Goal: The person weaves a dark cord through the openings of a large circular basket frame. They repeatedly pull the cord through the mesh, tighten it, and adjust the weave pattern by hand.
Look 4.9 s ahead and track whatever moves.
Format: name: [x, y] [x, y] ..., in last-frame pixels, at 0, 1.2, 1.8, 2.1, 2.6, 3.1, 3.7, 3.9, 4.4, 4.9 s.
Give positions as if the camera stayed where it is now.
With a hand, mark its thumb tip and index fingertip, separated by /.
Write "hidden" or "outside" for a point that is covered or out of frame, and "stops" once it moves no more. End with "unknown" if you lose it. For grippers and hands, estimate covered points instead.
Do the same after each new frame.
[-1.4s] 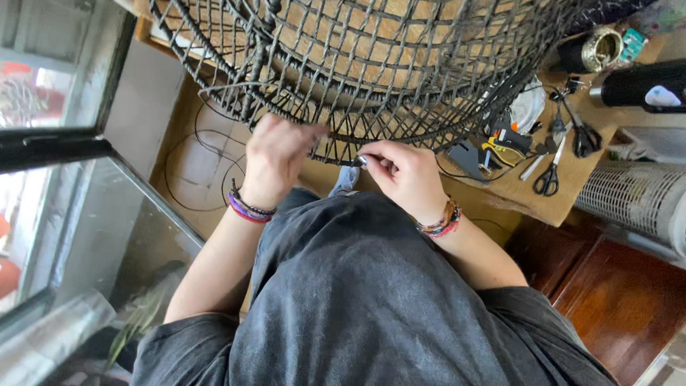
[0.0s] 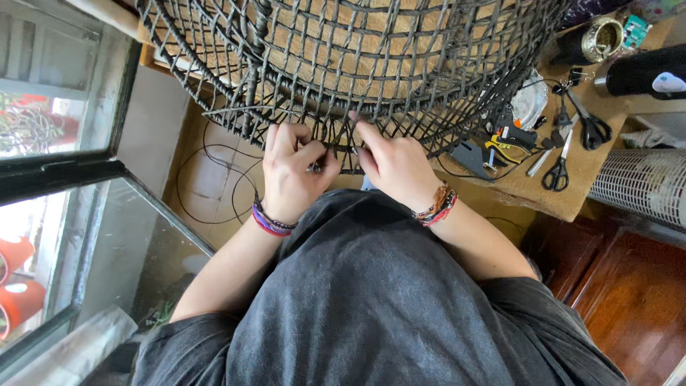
large dark woven basket frame: [354, 66] [381, 69] [389, 71] [395, 72] [409, 70] [420, 67] [417, 65] [416, 63] [410, 53] outside
long dark weaving cord: [220, 172] [308, 195] [333, 200] [392, 207] [405, 196] [439, 189] [423, 200] [439, 207] [395, 207] [319, 204]
left hand: [328, 148]/[318, 161] [383, 155]/[380, 147] [391, 139]/[382, 145] [456, 156]/[448, 152] [428, 134]/[417, 137] [455, 130]/[444, 146] [450, 126]/[439, 124] [428, 139]/[424, 136] [434, 151]/[431, 149] [416, 162]/[430, 145]
right hand: [364, 148]/[355, 132] [451, 159]/[443, 159] [430, 134]/[422, 133] [475, 157]/[462, 158] [470, 124]/[465, 124] [488, 120]/[470, 110] [467, 112]/[466, 108] [532, 96]/[528, 88] [510, 88]/[510, 70] outside

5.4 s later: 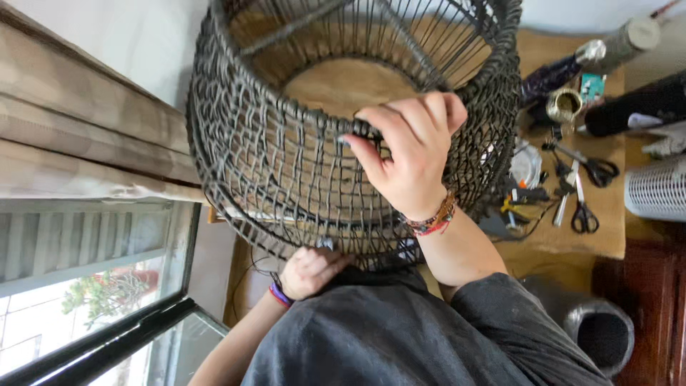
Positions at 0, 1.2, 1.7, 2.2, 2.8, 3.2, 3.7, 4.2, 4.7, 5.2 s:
large dark woven basket frame: [348, 129] [365, 191] [369, 181] [369, 181] [369, 181] [369, 181] [369, 181] [369, 181] [369, 181] [375, 182]
long dark weaving cord: [255, 266] [394, 249] [400, 245] [431, 242] [417, 250] [413, 251] [442, 276] [402, 235] [442, 247] [449, 270]
left hand: [338, 267]/[352, 255] [346, 259]/[359, 254] [413, 278]/[417, 270] [377, 253]/[403, 250] [438, 270]/[438, 287] [419, 264]/[429, 288] [444, 277]/[444, 299] [440, 276]/[439, 293] [394, 256]/[420, 255] [379, 244]/[399, 260]
right hand: [342, 136]/[362, 116] [465, 286]/[459, 285] [410, 257]/[401, 245] [456, 262]/[449, 267] [431, 261]/[412, 257] [429, 272]/[414, 268] [433, 258]/[415, 250] [422, 257]/[403, 252] [471, 258]/[458, 247] [481, 264]/[467, 269]

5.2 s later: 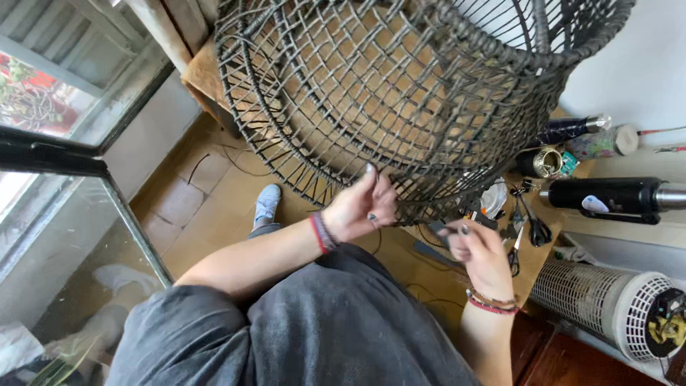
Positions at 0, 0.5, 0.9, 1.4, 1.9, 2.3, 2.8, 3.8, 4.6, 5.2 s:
large dark woven basket frame: [399, 105] [401, 108] [396, 113] [395, 108] [395, 112] [392, 116] [393, 122] [394, 111] [404, 108] [402, 110]
long dark weaving cord: [423, 220] [394, 197] [399, 216] [390, 186] [429, 191] [404, 185] [429, 196] [430, 216] [448, 221] [406, 183]
left hand: [373, 165]/[385, 188] [404, 223]/[400, 215] [391, 197]/[406, 201] [365, 190]/[373, 167] stops
right hand: [457, 223]/[440, 226] [394, 186]/[392, 180] [424, 215]/[418, 211] [406, 190]/[407, 183] [447, 187]/[467, 185] [403, 183]/[414, 182] [444, 203]/[448, 201] [448, 218]/[449, 213] [468, 230]/[467, 225] [424, 192]/[424, 189]

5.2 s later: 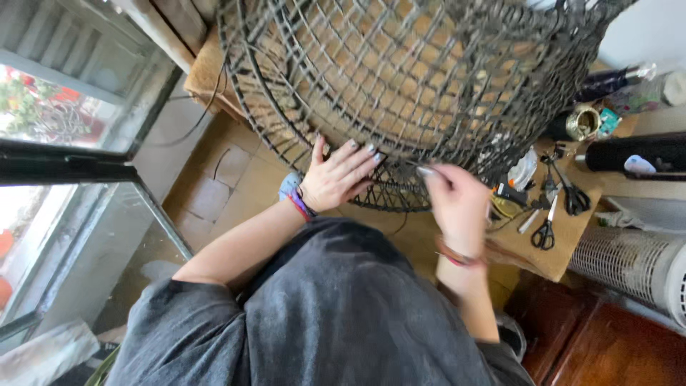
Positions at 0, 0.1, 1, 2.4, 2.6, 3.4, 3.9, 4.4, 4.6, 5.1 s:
large dark woven basket frame: [407, 91] [407, 92] [412, 88] [410, 92] [410, 93] [418, 85] [397, 70] outside outside [334, 4]
long dark weaving cord: [416, 167] [476, 198] [466, 214] [456, 210] [405, 192] [401, 222] [375, 226] hidden hidden hidden
left hand: [373, 181]/[379, 158] [372, 182]/[379, 161] [372, 184]/[378, 163] [353, 180]/[351, 172] [359, 181]/[349, 172] [359, 181]/[348, 172] [274, 102]/[280, 96] [260, 16]/[253, 5] [274, 25]/[277, 13] [276, 29]/[286, 18]
right hand: [436, 176]/[435, 172] [493, 197]/[495, 193] [483, 218]/[482, 212] [486, 206]/[478, 199] [412, 192]/[411, 179] [431, 172]/[427, 173] [426, 176]/[426, 181] [295, 93]/[302, 97] [277, 60]/[282, 65] [270, 54]/[281, 54]

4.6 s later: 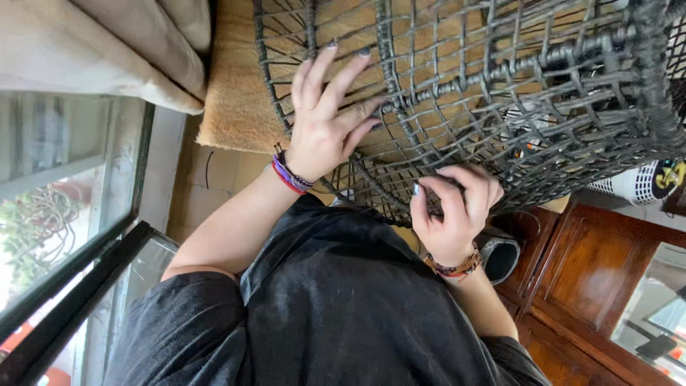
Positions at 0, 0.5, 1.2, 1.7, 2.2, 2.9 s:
large dark woven basket frame: [472, 96] [467, 98] [466, 130] [464, 129] [460, 137] [457, 156]
long dark weaving cord: hidden hidden [335, 134] [361, 139] [363, 135] [391, 174]
left hand: [380, 116]/[382, 102] [378, 116]/[391, 104] [363, 143]/[361, 139] [378, 136]/[384, 142] [387, 150]/[394, 152] [401, 190]/[416, 186]
right hand: [423, 182]/[423, 180] [400, 164]/[407, 159] [435, 193]/[436, 190] [427, 181]/[430, 182] [429, 184]/[430, 193] [461, 203]/[462, 204]

